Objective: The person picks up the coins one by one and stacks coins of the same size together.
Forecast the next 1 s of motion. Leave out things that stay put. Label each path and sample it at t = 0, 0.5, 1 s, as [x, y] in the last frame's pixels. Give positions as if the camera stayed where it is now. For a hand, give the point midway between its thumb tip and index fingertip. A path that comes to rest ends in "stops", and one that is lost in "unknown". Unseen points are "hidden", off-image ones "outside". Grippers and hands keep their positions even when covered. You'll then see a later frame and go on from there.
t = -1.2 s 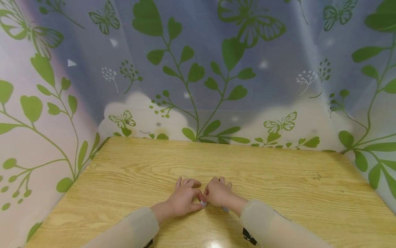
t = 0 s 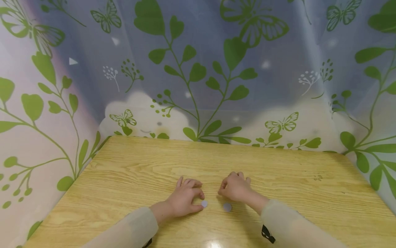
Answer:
right hand: [219, 190] [224, 189] [233, 186]

